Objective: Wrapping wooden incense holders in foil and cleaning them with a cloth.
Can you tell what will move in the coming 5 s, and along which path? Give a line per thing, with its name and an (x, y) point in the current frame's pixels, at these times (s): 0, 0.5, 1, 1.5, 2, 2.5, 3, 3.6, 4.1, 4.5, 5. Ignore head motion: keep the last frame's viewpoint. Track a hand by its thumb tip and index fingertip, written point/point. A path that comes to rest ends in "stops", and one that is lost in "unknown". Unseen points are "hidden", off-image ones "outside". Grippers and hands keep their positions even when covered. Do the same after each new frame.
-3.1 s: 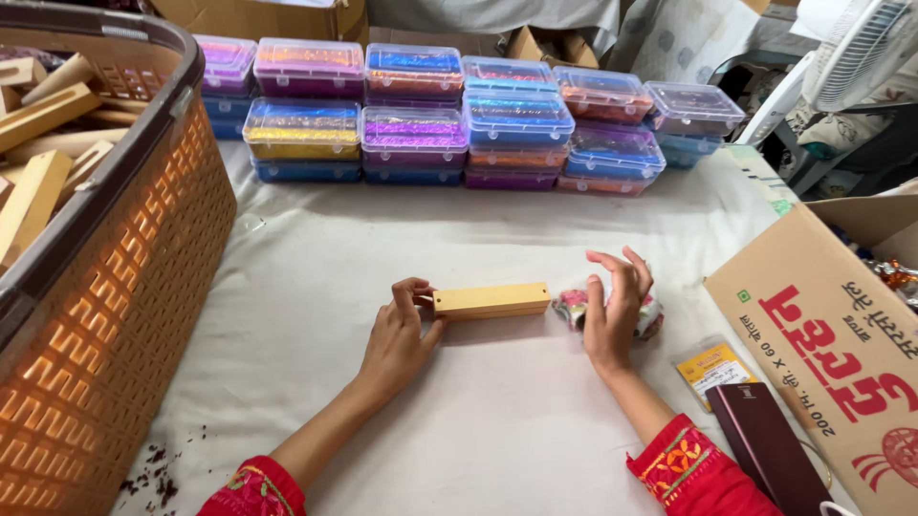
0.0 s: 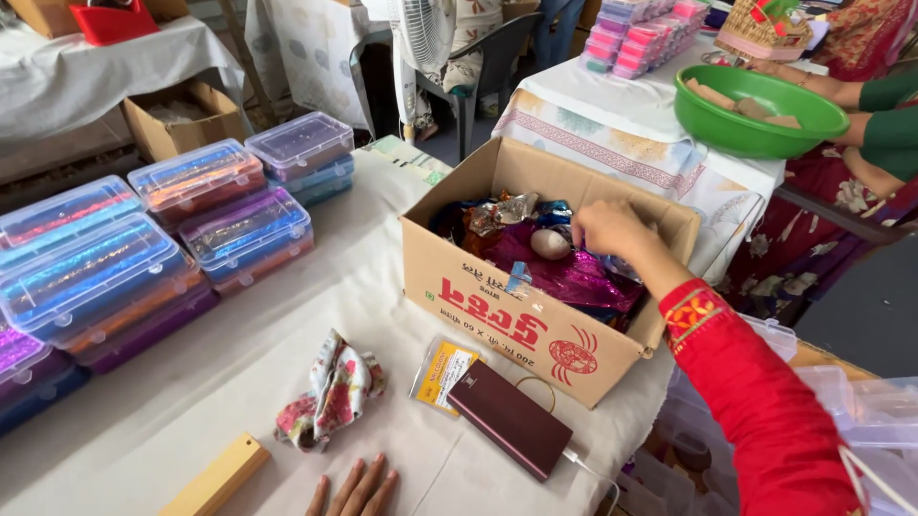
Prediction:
blue and silver foil sheet: (614, 264) (582, 183) (359, 287) outside outside outside outside outside outside outside outside
right hand: (595, 240)/(580, 242) (602, 176)/(593, 159) (398, 261)/(366, 208) (153, 467)/(124, 442) outside/(25, 419) (100, 461)/(100, 396) (114, 442)/(138, 411) (151, 399)/(164, 368) outside/(54, 377) (102, 485)/(66, 368) (147, 420)/(137, 390)

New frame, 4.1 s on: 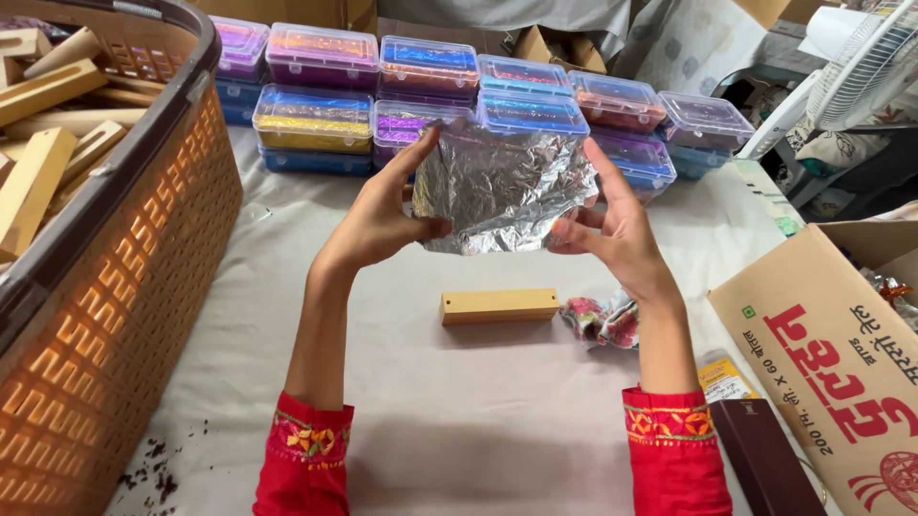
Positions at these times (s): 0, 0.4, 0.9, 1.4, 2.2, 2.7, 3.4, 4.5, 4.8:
blue and silver foil sheet: (502, 189) (507, 188) (484, 242) (528, 291) (512, 313) (458, 301) (458, 292) (485, 286) (489, 287)
wooden incense holder: (499, 305) (499, 305) (499, 305) (499, 305) (499, 305) (499, 305) (538, 264) (478, 326) (482, 320)
left hand: (451, 233)/(436, 123) (450, 231)/(422, 132) (440, 218)/(393, 158) (493, 226)/(496, 175) (537, 250)/(515, 232) (427, 278)/(450, 262) (436, 297)/(437, 264) (465, 299)/(464, 279) (456, 314)/(465, 290)
right hand: (556, 233)/(588, 143) (560, 224)/(595, 143) (564, 214)/(567, 192) (540, 232)/(539, 202) (525, 236)/(527, 213) (530, 283)/(508, 249) (554, 291)/(552, 258) (503, 339)/(488, 306) (504, 330)/(488, 298)

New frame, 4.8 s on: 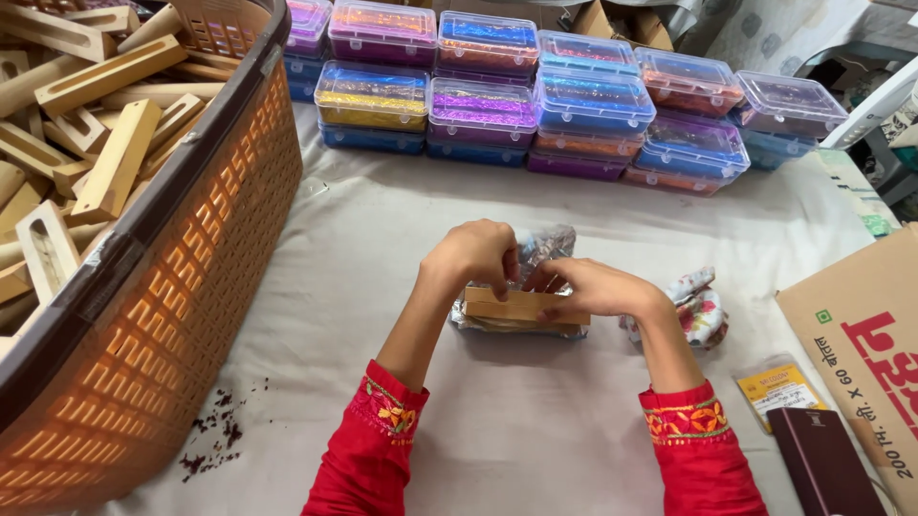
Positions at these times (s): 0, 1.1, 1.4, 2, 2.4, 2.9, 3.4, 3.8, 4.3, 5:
blue and silver foil sheet: (531, 275) (530, 272) (534, 281) (535, 286) (532, 292) (530, 296) (547, 310) (548, 310) (533, 311) (528, 306)
wooden incense holder: (522, 308) (583, 311) (587, 307) (572, 296) hidden hidden hidden hidden hidden hidden
left hand: (496, 301)/(506, 277) (502, 320)/(504, 287) (512, 355)/(517, 281) (504, 309)/(514, 284) (509, 305)/(515, 291) (511, 304)/(513, 297) (519, 306)/(530, 284) (508, 328)/(508, 302) (512, 332)/(514, 295) (516, 323)/(516, 286)
right hand: (543, 319)/(529, 287) (548, 321)/(538, 286) (549, 317)/(542, 284) (541, 321)/(538, 280) (547, 307)/(538, 286) (544, 302)/(542, 293) (544, 301)/(543, 297) (545, 300)/(537, 286) (544, 335)/(541, 295) (544, 319)/(537, 289)

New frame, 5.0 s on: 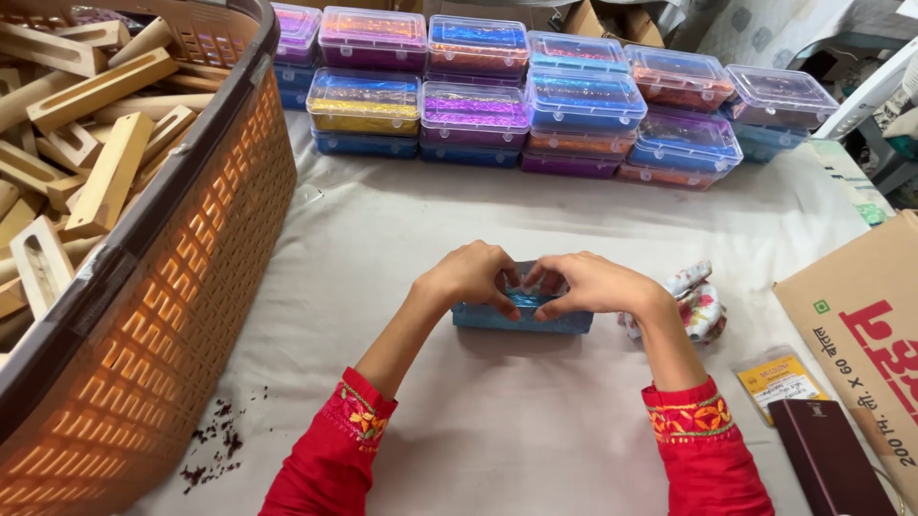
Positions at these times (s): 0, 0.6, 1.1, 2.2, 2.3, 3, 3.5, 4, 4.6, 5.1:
blue and silver foil sheet: (522, 304) (520, 296) (517, 299) (520, 305) (519, 305) (514, 296) (495, 298) (480, 299) (481, 303) (447, 267)
left hand: (511, 322)/(510, 285) (510, 297)/(497, 284) (513, 272)/(510, 238) (508, 290)/(505, 284) (508, 290)/(505, 285) (507, 284)/(505, 281) (500, 277)/(500, 275) (498, 276)/(495, 274) (497, 280)/(491, 278) (440, 254)/(434, 252)
right hand: (539, 317)/(531, 287) (536, 297)/(535, 285) (535, 297)/(535, 280) (537, 306)/(536, 288) (533, 316)/(537, 288) (534, 283)/(534, 278) (519, 307)/(519, 291) (518, 291)/(518, 291) (515, 287)/(517, 285) (531, 259)/(539, 257)

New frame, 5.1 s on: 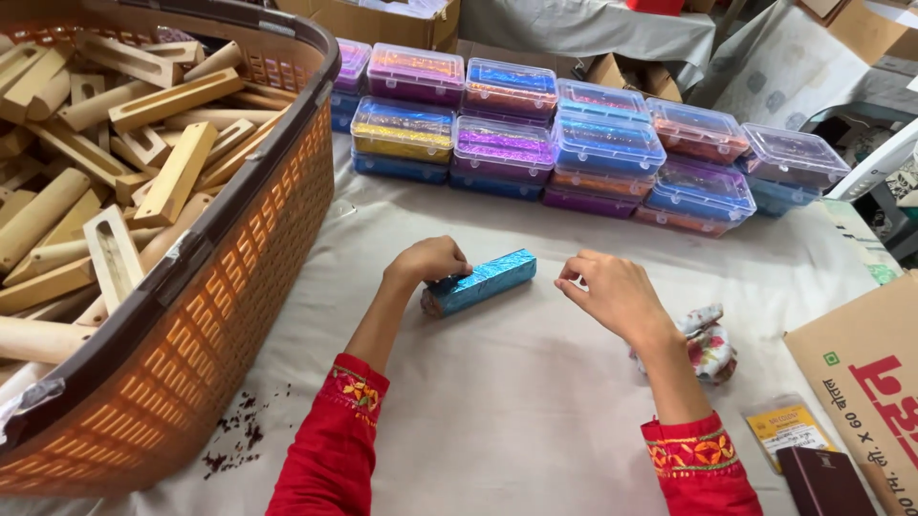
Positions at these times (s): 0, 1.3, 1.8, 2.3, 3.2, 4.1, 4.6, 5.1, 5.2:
blue and silver foil sheet: (480, 282) (480, 262) stops
wooden incense holder: (480, 282) hidden (480, 262) stops
floral cloth: (697, 347) (663, 350) (593, 280) (570, 287) (596, 251) (627, 230) (609, 306) (619, 302) (614, 299)
left hand: (469, 272)/(463, 270) (503, 221)/(501, 212) (596, 289)/(587, 245) (547, 243)/(555, 254) (557, 218)/(530, 183) (606, 365)/(620, 282) (638, 486)/(650, 414) unknown
right hand: (560, 282)/(567, 281) (650, 350)/(657, 307) (609, 275)/(617, 255) (644, 259)/(641, 248) (591, 250)/(596, 231) (636, 233)/(636, 205) (580, 350)/(580, 304) (589, 340)/(594, 295) (588, 339)/(592, 294)

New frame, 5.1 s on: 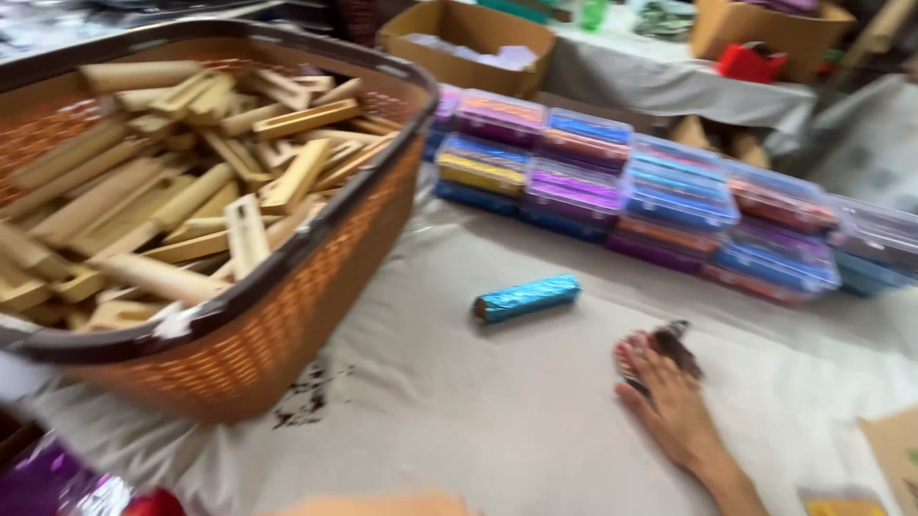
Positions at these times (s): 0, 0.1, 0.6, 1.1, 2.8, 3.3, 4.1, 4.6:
floral cloth: (660, 355) (655, 351) (648, 363) (650, 353) (651, 350) (647, 345) (693, 359) (626, 363)
wooden incense holder: (296, 176) (296, 176) (296, 176) (302, 147) (482, 388) (482, 388) (601, 394) (592, 371)
wooden incense holder: hidden hidden hidden hidden hidden (439, 354) (605, 356) (605, 356)
right hand: (624, 389)/(635, 344) (623, 388)/(633, 343) (612, 391)/(625, 348) (619, 386)/(629, 343) (616, 386)/(628, 343) (614, 381)/(627, 341) (684, 369)/(684, 354) (629, 391)/(621, 371)

